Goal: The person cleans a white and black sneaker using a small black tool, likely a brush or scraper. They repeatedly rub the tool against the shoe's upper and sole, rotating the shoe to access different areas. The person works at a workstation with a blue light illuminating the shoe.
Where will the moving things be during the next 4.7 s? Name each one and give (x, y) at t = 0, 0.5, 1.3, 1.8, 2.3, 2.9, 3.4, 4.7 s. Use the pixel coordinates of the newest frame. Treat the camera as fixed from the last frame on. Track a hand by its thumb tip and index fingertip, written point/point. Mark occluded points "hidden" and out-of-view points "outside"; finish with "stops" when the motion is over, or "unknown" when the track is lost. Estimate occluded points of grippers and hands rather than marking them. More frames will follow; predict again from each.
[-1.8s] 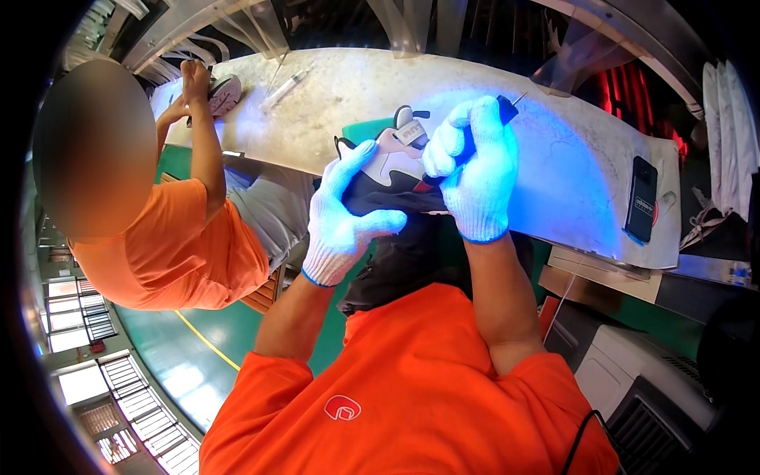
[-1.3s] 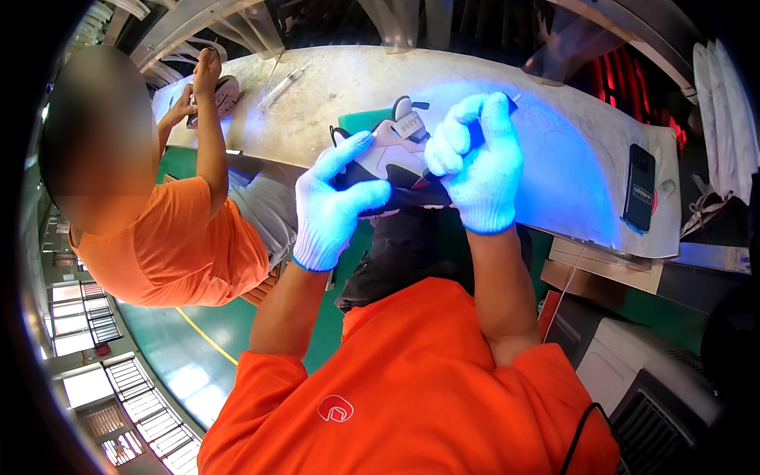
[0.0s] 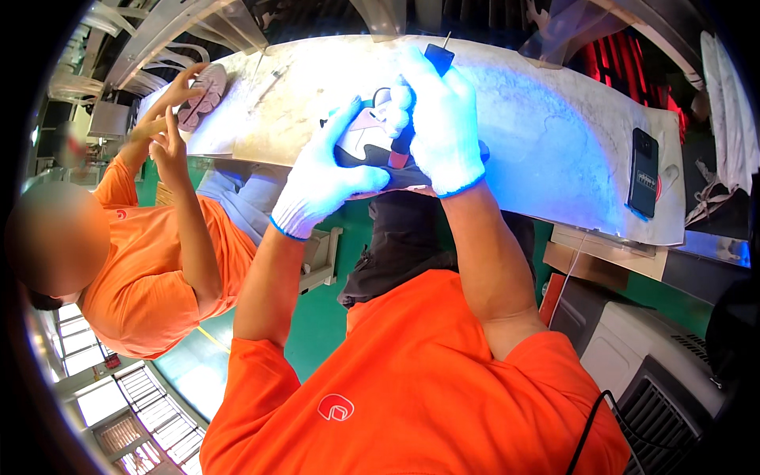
white and black sneaker with pink tread: (380, 148) (410, 152) (394, 160) (410, 139) (481, 122) (481, 160) stops
black scraper tool: (418, 101) (562, 134) (425, 204) (506, 125) (541, 169) (547, 136) (565, 143) (554, 144)
left hand: (380, 177)/(358, 107) (392, 182)/(378, 104) (392, 201)/(348, 102) (384, 145)/(362, 96) (486, 168)/(477, 79) (434, 206)/(459, 103) (467, 205)/(496, 112) (479, 195)/(501, 112)
right hand: (412, 53)/(401, 78) (584, 75)/(554, 78) (427, 211)/(440, 153) (473, 121)/(477, 93) (527, 133)/(513, 142) (513, 150)/(519, 140) (605, 101)/(580, 110) (595, 111)/(559, 124)

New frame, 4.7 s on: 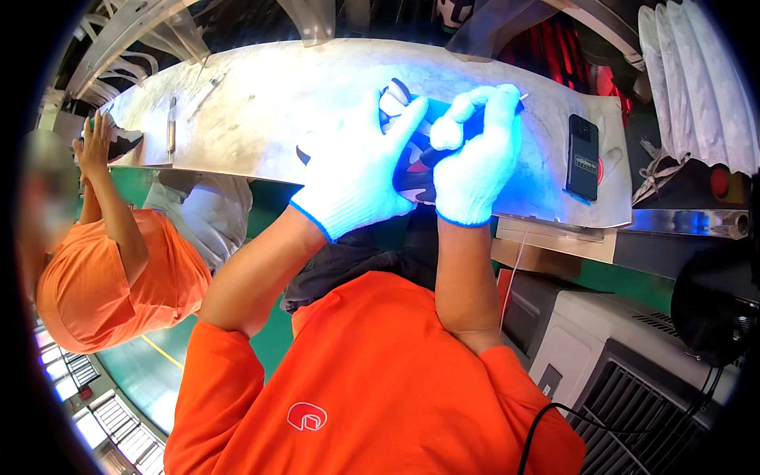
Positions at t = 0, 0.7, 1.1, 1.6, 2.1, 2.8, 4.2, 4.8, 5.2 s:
white and black sneaker with pink tread: (406, 154) (414, 157) (418, 157) (419, 156) (409, 159) (403, 169) (398, 153) (404, 138) (403, 127)
black scraper tool: (471, 127) (484, 126) (494, 136) (486, 128) (538, 158) (458, 196) (459, 176) (462, 156) (465, 164)
left hand: (403, 188)/(419, 103) (416, 186)/(425, 116) (414, 203)/(423, 110) (416, 196)/(418, 108) (410, 201)/(419, 128) (402, 207)/(411, 150) (392, 198)/(366, 130) (394, 153)/(361, 109) (381, 159)/(370, 97)
right hand: (513, 91)/(475, 107) (522, 87)/(487, 100) (540, 104)/(505, 110) (522, 94)/(489, 100) (541, 121)/(527, 112) (420, 221)/(424, 173) (414, 185)/(430, 147) (425, 162)/(434, 143) (455, 182)/(445, 188)

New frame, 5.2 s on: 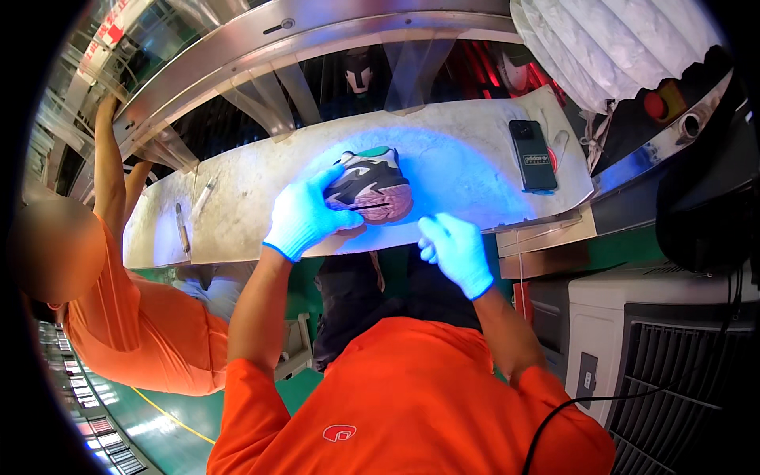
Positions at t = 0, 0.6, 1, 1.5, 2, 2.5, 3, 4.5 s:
white and black sneaker with pink tread: (368, 190) (363, 185) (353, 188) (357, 216) (362, 213) (380, 229) (428, 209) (381, 160)
black scraper tool: (424, 204) (432, 212) (476, 181) stops
left hand: (358, 221)/(336, 173) (353, 216)/(331, 172) (347, 230)/(318, 183) (381, 250)/(335, 186) (384, 241)/(334, 180) (403, 270)/(357, 215) (330, 220)/(316, 191) (309, 187)/(278, 133)
right hand: (424, 221)/(419, 229) (423, 219)/(430, 223) (379, 219)/(394, 158) (346, 283)/(378, 182) (353, 276)/(386, 182) (373, 282)/(400, 203) (439, 249)/(451, 198) (391, 231)/(399, 149)

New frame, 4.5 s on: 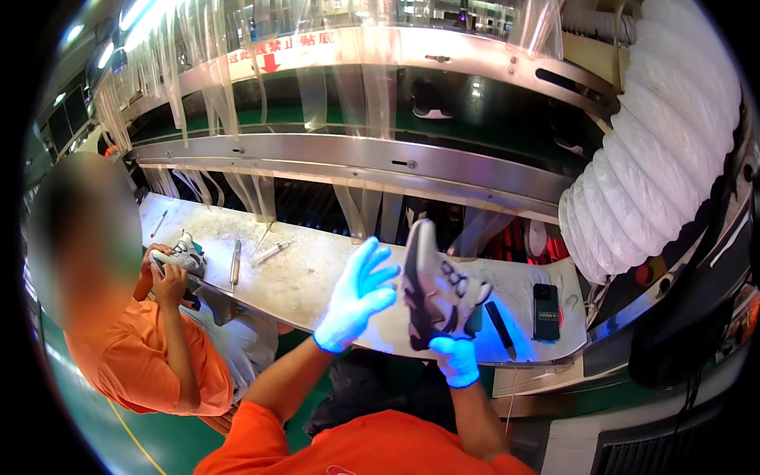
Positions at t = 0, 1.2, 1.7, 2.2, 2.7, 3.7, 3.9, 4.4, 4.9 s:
sneaker upper on green last: (537, 237) (537, 237) hidden hidden hidden (390, 292) (362, 304) (377, 309) (380, 322)
loose black shoe sole: (570, 128) hidden hidden hidden hidden hidden hidden (488, 233) (434, 325)
left hand: (393, 292)/(372, 242) (386, 321)/(378, 305) (490, 283)/(489, 266) (515, 236)/(509, 231) (516, 227)/(511, 228) (346, 329)/(355, 315) (338, 369)/(335, 338) (392, 383)/(397, 362) (365, 378)/(368, 364)
right hand: (431, 343)/(452, 286) (545, 131)/(568, 117) (531, 138)/(533, 138) (499, 123)/(503, 115) (492, 130)/(502, 129) (526, 129)/(531, 137) (519, 123)/(523, 134) (484, 310)/(488, 295) (424, 378)/(454, 352)

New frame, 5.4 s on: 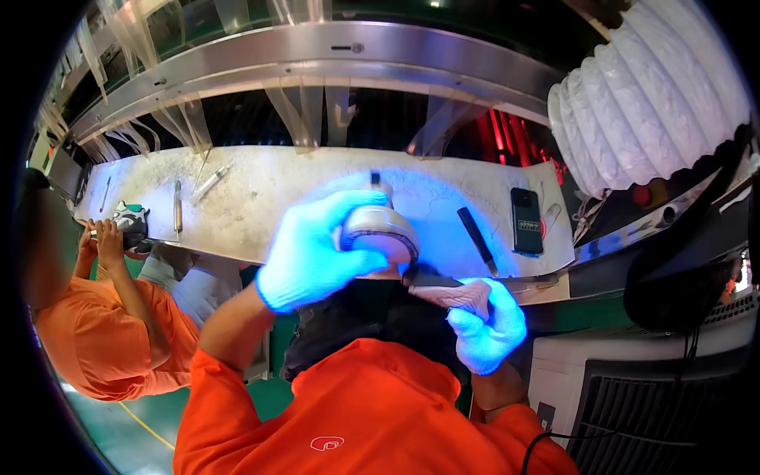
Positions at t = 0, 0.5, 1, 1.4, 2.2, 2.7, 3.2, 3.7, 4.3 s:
sneaker upper on green last: (378, 226) (398, 241) (392, 265) (389, 277) (391, 278) (392, 271) (400, 259) (391, 252) (382, 248)
loose black shoe sole: (449, 291) (423, 304) (411, 329) (403, 349) (415, 348) (400, 344) (408, 337) (381, 312) (363, 302)
left hand: (382, 259)/(375, 203) (389, 294)/(398, 285) (407, 361)/(386, 322) (408, 359)/(376, 347) (414, 360)/(382, 348) (376, 350)/(386, 297) (377, 325)/(383, 293) (374, 325)/(371, 272) (353, 314)/(356, 265)
right hand: (439, 312)/(457, 281) (443, 311)/(442, 276) (422, 338)/(432, 311) (402, 355)/(420, 339) (410, 353)/(430, 341) (381, 339)/(430, 290) (373, 336)/(420, 278) (364, 322)/(412, 264) (351, 312)/(391, 267)

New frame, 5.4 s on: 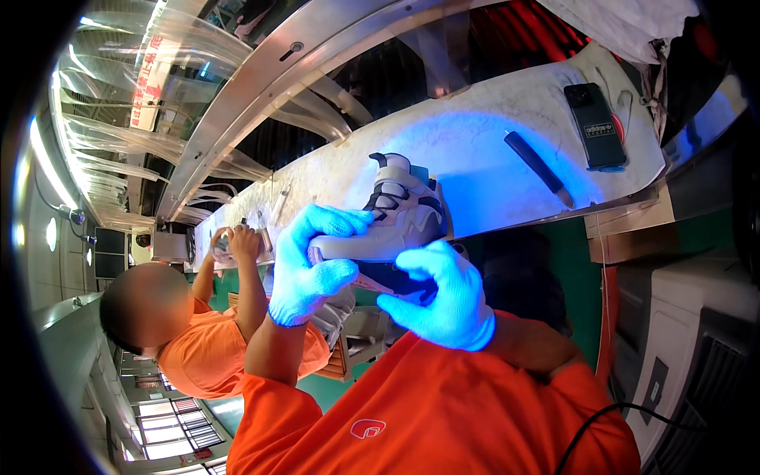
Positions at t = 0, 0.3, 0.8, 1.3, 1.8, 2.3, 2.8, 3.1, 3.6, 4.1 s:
sneaker upper on green last: (389, 217) (389, 213) (376, 208) (387, 199) (379, 197) (373, 198) (378, 192) (381, 194) (394, 191) (383, 193)
loose black shoe sole: (389, 279) (383, 268) (365, 253) (375, 245) (372, 241) (364, 242) (363, 235) (355, 240) (385, 231) (372, 229)
left hand: (351, 269)/(346, 232) (348, 267)/(341, 235) (356, 267)/(341, 221) (358, 253)/(336, 213) (346, 257)/(331, 211) (331, 259)/(323, 216) (354, 228)/(341, 197) (375, 224)/(338, 211) (356, 248)/(355, 187) (332, 251)/(335, 195)
right hand: (385, 300)/(404, 255) (384, 284)/(406, 236) (370, 271)/(388, 222) (376, 264)/(400, 225) (383, 262)/(404, 229) (376, 259)/(393, 210) (362, 252)/(379, 209) (363, 255)/(379, 211) (403, 256)/(425, 210) (394, 246)/(418, 191)

